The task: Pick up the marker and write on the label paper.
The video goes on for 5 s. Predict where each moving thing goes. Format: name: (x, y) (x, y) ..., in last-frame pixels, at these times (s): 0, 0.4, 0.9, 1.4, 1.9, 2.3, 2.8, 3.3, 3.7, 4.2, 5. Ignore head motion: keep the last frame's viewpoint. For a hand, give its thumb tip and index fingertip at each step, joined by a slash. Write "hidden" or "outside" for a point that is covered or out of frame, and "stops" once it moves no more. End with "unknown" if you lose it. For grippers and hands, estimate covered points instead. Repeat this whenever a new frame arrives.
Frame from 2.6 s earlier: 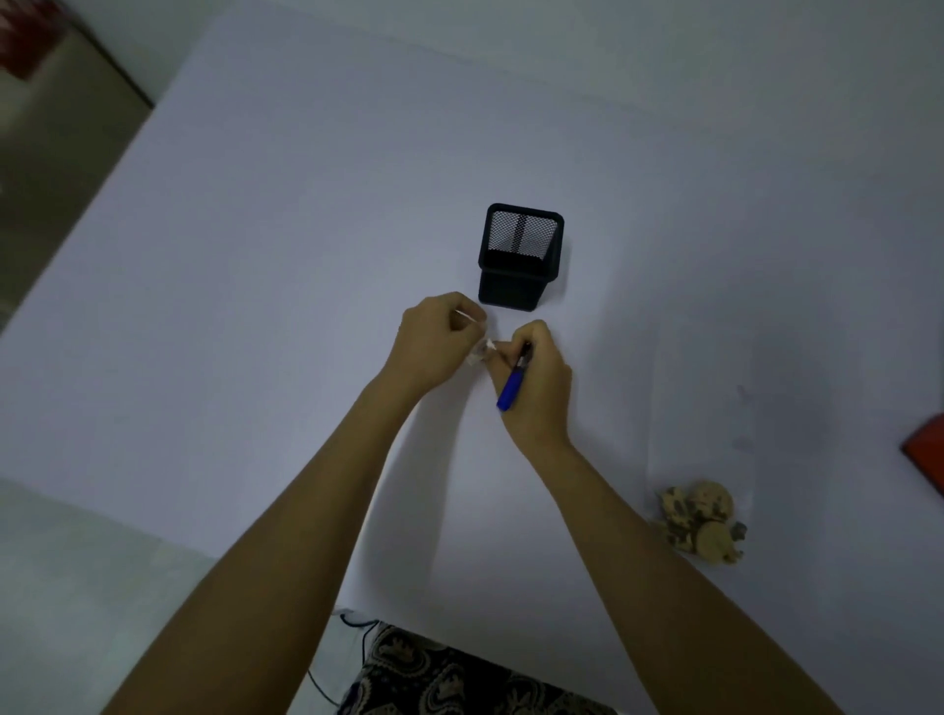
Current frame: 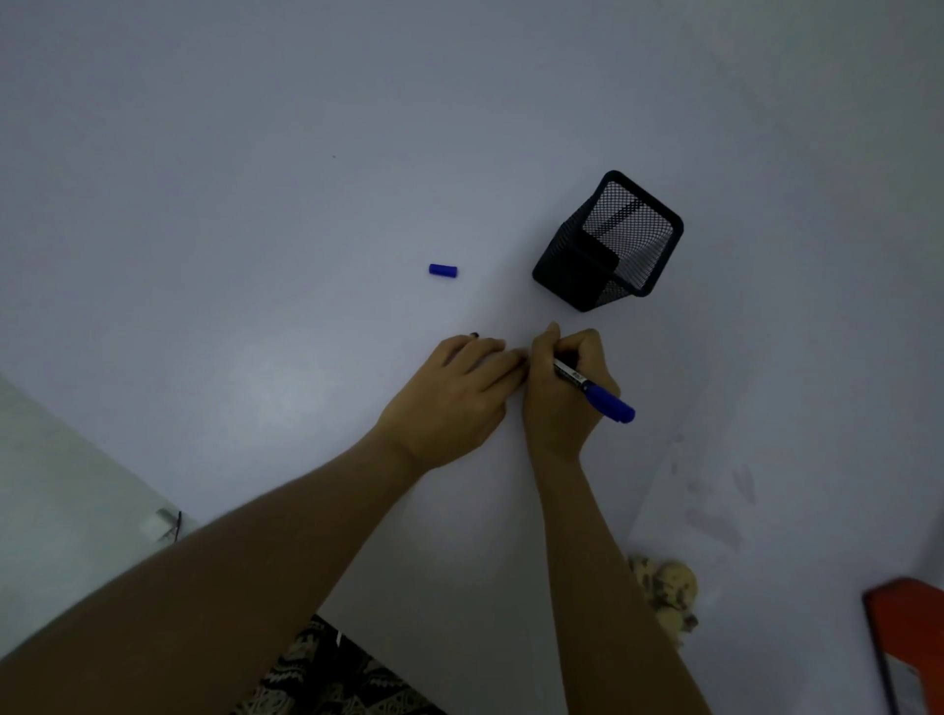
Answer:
blue marker pen: hidden hidden hidden (575, 377) (574, 377) (576, 375) (575, 377) (586, 387) (590, 382) (595, 383) (605, 382)

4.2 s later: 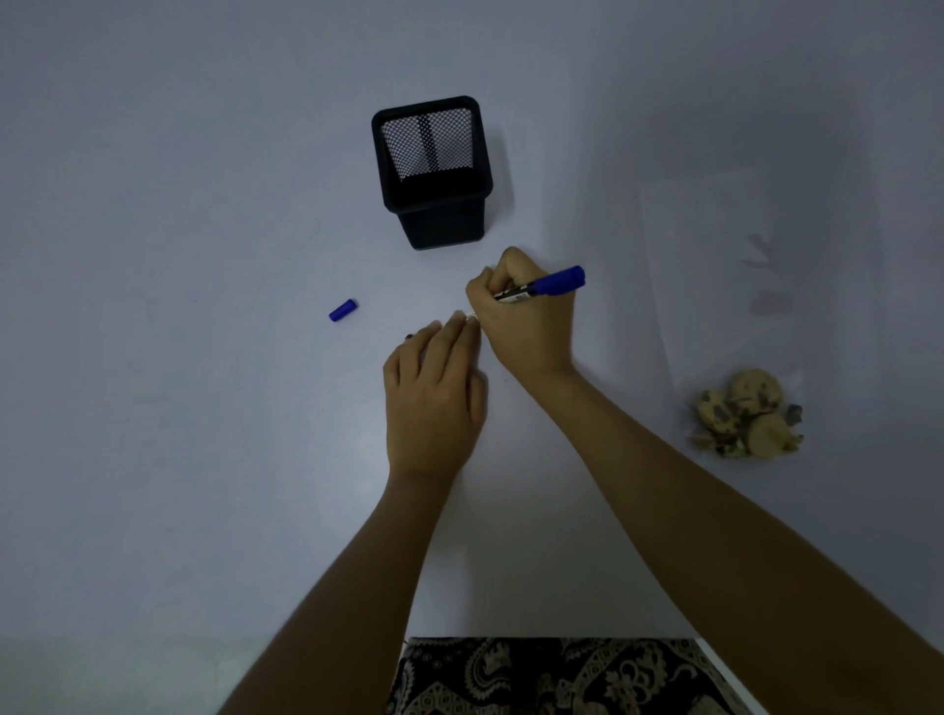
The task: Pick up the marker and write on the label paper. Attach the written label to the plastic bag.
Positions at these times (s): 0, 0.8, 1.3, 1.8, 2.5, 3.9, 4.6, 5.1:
blue marker pen: (531, 289) (537, 282) (543, 284) (552, 280) (623, 274) hidden hidden hidden
small blue marker cap: (342, 310) (342, 310) (342, 310) (342, 310) (342, 310) outside hidden hidden
right hand: (482, 273)/(498, 293) (486, 271)/(501, 294) (491, 271)/(504, 293) (507, 265)/(517, 287) (548, 275)/(567, 287) unknown

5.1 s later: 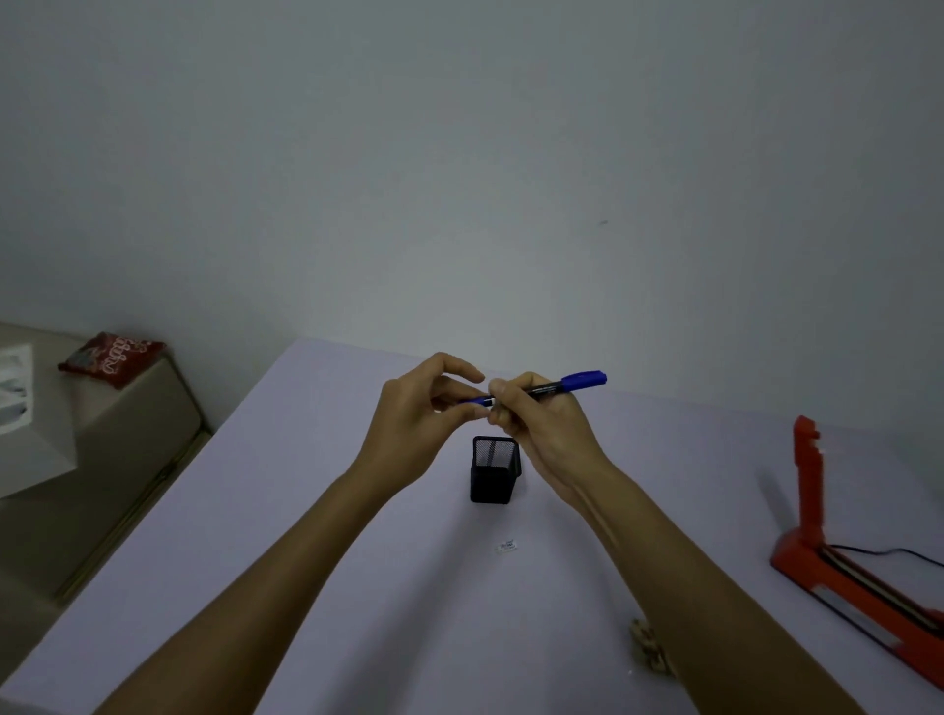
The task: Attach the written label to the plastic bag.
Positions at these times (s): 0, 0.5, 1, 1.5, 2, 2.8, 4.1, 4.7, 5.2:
blue marker pen: (543, 389) (538, 414) (513, 460) stops
small blue marker cap: (479, 401) (499, 423) hidden hidden hidden hidden hidden hidden hidden
small white sticker label: (506, 545) (506, 545) (506, 545) (506, 545) (512, 546) (511, 501) (503, 427) (505, 415) (512, 418)
left hand: (484, 404)/(479, 379) (496, 421)/(497, 407) (454, 458)/(445, 451) (498, 524)/(488, 521) (504, 549)/(495, 539) (512, 501)/(511, 504) (501, 415)/(508, 416) (500, 411)/(502, 408) (513, 416)/(508, 408)
right hand: (490, 385)/(496, 399) (539, 402)/(532, 408) (511, 448)/(519, 453) (534, 477)/(536, 490) (523, 548)/(524, 547) (523, 511)/(518, 510) (512, 419)/(501, 423) stops

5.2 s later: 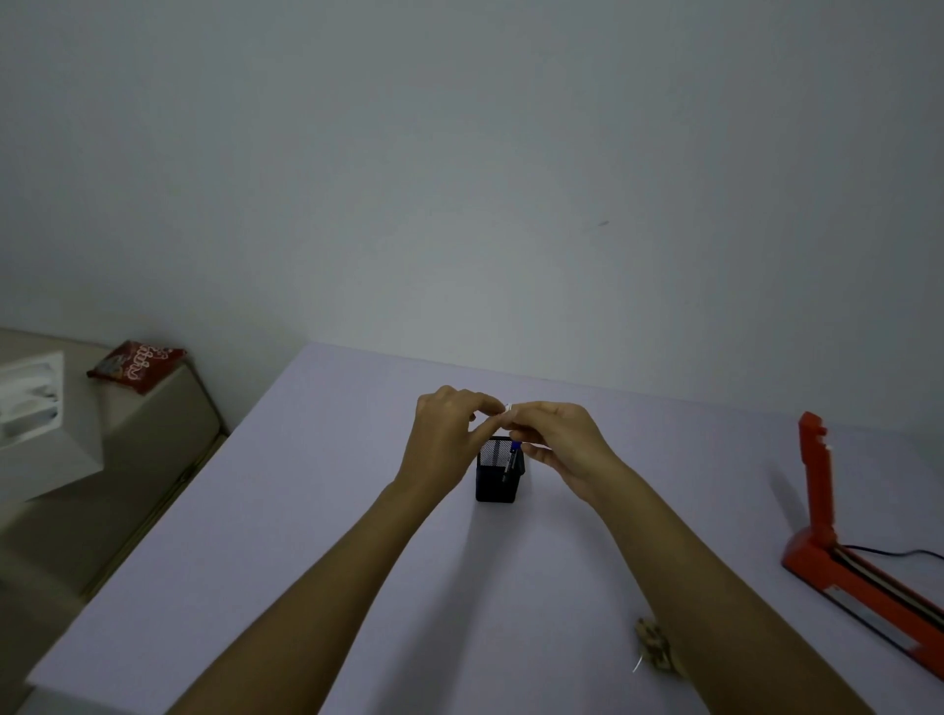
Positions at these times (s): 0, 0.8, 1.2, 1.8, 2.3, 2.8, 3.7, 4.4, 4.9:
small white sticker label: (507, 413) (492, 424) (454, 436) (466, 466) (495, 419) (582, 427) (650, 549) (645, 556) (643, 557)
white label backing strip: hidden (498, 425) (485, 485) (499, 553) stops
left hand: (508, 411)/(504, 404) (489, 413)/(490, 418) (450, 425)/(452, 432) (463, 458)/(464, 468) (490, 419)/(486, 424) (560, 420)/(563, 416) (634, 544)/(633, 551) (631, 553)/(631, 557) (631, 554)/(626, 557)
right hand: (511, 412)/(501, 415) (500, 425)/(493, 429) (501, 492)/(498, 492) (507, 556)/(523, 561) (497, 417)/(489, 432) (600, 427)/(590, 434) (661, 548)/(663, 556) (654, 552)/(659, 557) (652, 552)/(660, 559)

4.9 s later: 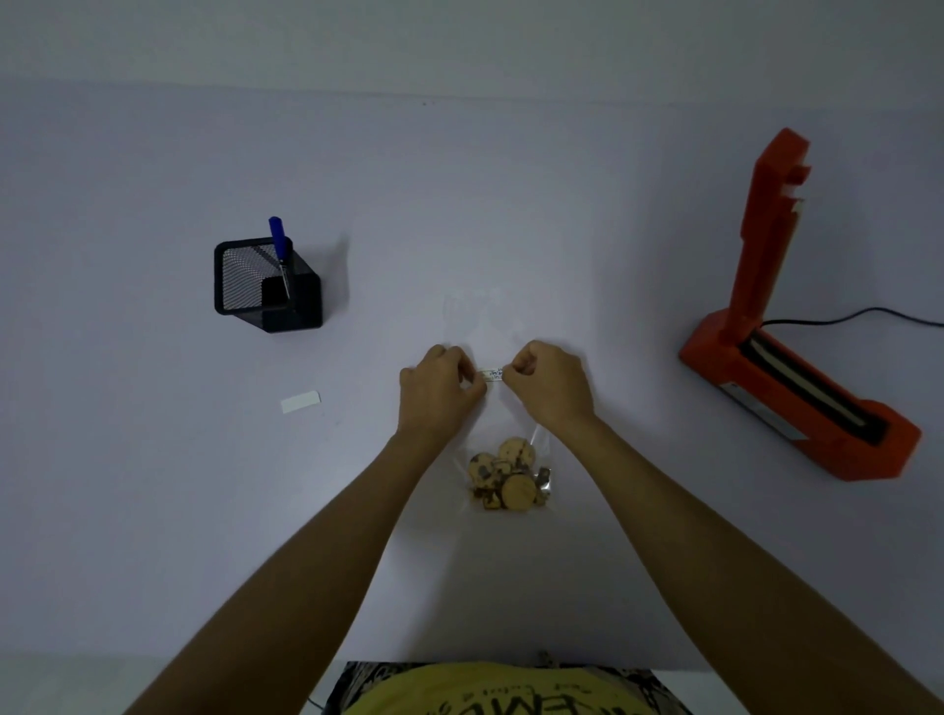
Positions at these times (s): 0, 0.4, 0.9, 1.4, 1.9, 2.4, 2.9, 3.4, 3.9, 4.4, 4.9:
small white sticker label: (493, 376) (492, 375) (495, 375) (496, 376) (497, 377) (496, 378) (493, 378) (496, 378) (488, 363) (488, 363) (460, 216)
clear plastic bag of cookies: (503, 432) (503, 432) (503, 432) (503, 432) (503, 432) (503, 432) (503, 432) (503, 432) (503, 432) (490, 399) (467, 273)
left hand: (478, 375)/(470, 379) (480, 366)/(468, 374) (482, 364)/(467, 372) (483, 364)/(466, 370) (481, 373)/(466, 374) (481, 374)/(467, 374) (479, 372)/(465, 373) (481, 372)/(465, 373) (430, 381)/(421, 384) (444, 389)/(435, 395) (420, 256)/(413, 264)
right hand: (506, 367)/(514, 375) (498, 368)/(520, 365) (510, 366)/(524, 360) (512, 365)/(527, 358) (514, 376)/(527, 358) (503, 376)/(524, 358) (502, 374)/(524, 358) (520, 375)/(528, 358) (545, 390)/(564, 381) (520, 398)/(528, 399) (489, 266)/(501, 263)

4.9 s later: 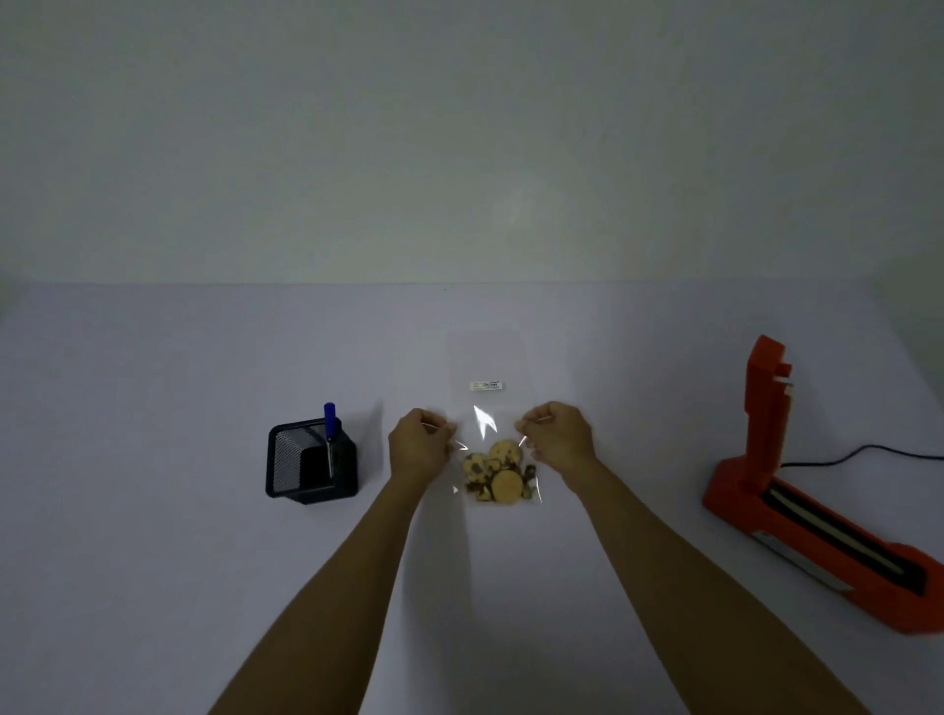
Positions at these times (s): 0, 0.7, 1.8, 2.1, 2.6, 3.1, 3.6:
orange heat sealer: (822, 537) (822, 537) (848, 544) (844, 543) (816, 503) (712, 393) (692, 368)
left hand: (452, 422)/(444, 430) (585, 452)/(582, 416) (820, 552)/(845, 500) (776, 554)/(836, 499) (757, 531)/(783, 457) (668, 426)/(672, 358) (644, 401)/(653, 337)
right hand: (515, 427)/(526, 425) (829, 586)/(838, 569) outside outside (928, 591)/(922, 521) (804, 434)/(794, 375) (776, 400)/(770, 344)

